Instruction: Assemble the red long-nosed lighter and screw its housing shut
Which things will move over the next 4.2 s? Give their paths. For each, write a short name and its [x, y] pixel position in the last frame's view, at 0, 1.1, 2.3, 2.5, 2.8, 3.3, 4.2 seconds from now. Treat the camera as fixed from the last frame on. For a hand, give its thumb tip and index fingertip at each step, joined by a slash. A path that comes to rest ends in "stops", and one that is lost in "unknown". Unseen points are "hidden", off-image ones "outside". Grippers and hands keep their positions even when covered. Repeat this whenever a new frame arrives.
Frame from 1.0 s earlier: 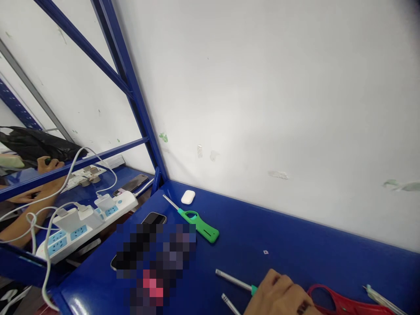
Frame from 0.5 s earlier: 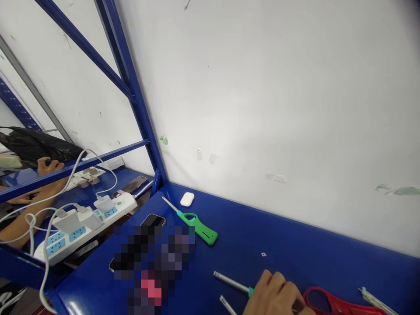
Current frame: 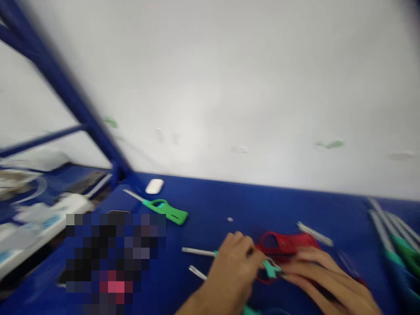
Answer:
left hand: [260, 258]/[261, 263] [260, 254]/[272, 257] [255, 251]/[269, 251] [257, 250]/[268, 250] [258, 250]/[269, 250] [257, 248]/[267, 252] [254, 247]/[266, 247]
right hand: [294, 284]/[283, 276] [295, 269]/[287, 269] [279, 267]/[269, 256] [277, 267]/[269, 255] [278, 264]/[269, 254] [280, 266]/[266, 252] [281, 264]/[270, 253]

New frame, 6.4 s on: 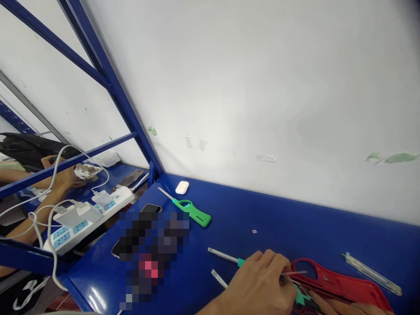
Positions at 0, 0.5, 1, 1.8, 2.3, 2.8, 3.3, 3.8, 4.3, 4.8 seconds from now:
left hand: [285, 281]/[281, 287] [277, 272]/[292, 283] [274, 269]/[293, 282] [276, 272]/[290, 284] [274, 271]/[292, 283] [272, 271]/[291, 280] [283, 283]/[292, 290] [292, 282]/[298, 290] [286, 276]/[298, 287] [282, 278]/[298, 288]

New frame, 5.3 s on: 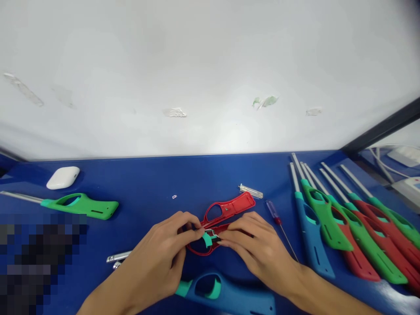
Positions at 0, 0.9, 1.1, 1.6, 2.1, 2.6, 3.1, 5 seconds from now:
left hand: [182, 237]/[210, 236] [196, 239]/[200, 244] [200, 242]/[199, 247] [202, 241]/[201, 245] [193, 243]/[197, 253] [187, 244]/[197, 254] [188, 242]/[196, 253] [216, 230]/[208, 223]
right hand: [224, 239]/[217, 237] [223, 241]/[218, 240] [223, 239]/[218, 239] [224, 238]/[221, 241] [221, 246]/[214, 243] [222, 254]/[215, 243] [224, 252]/[215, 240] [255, 206]/[246, 201]

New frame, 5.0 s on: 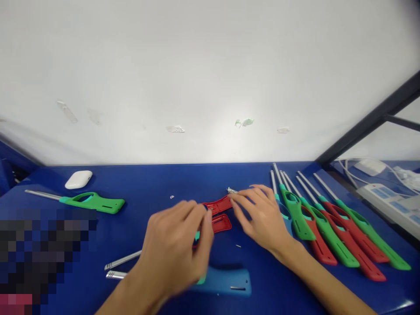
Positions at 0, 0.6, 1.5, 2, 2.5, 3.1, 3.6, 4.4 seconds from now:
left hand: [204, 217]/[198, 214] [179, 148]/[182, 163] [187, 231]/[188, 232] [183, 230]/[186, 232] [174, 235]/[187, 235] [183, 229]/[190, 233] [194, 235]/[192, 232] [169, 197]/[172, 195]
right hand: [236, 202]/[229, 198] [232, 214]/[216, 205] [248, 189]/[246, 192] [240, 199]/[235, 201] [208, 240]/[194, 226] [210, 234]/[200, 227] [212, 233]/[202, 228] [240, 196]/[232, 191]

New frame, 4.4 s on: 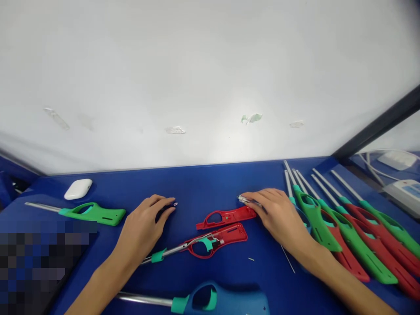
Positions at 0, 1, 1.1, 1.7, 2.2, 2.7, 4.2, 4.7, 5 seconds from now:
small clear fuel tank: [248, 201] [228, 247] [228, 247] [227, 255] [224, 259] [238, 217] [234, 228] [229, 236] [229, 235]
left hand: [172, 205]/[175, 201] [203, 233]/[205, 240] [205, 236]/[207, 243] [206, 245]/[188, 265] [209, 246]/[190, 273] [200, 235]/[207, 232] [205, 244]/[210, 245] [205, 239]/[212, 243] [206, 242]/[213, 242]
right hand: [249, 200]/[240, 195] [234, 245]/[218, 240] [233, 245]/[217, 241] [235, 249]/[216, 249] [234, 256]/[214, 250] [242, 221]/[229, 214] [229, 232]/[226, 218] [228, 237]/[224, 242] [226, 238]/[222, 240]

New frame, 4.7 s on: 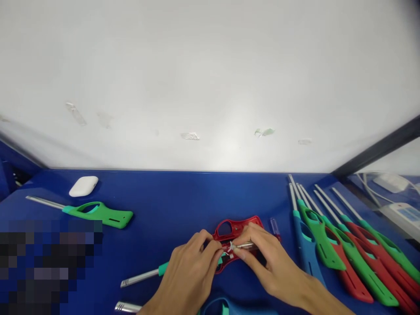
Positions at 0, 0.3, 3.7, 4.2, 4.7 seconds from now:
open red lighter body with metal nozzle: [221, 259] [222, 260] hidden hidden [219, 269]

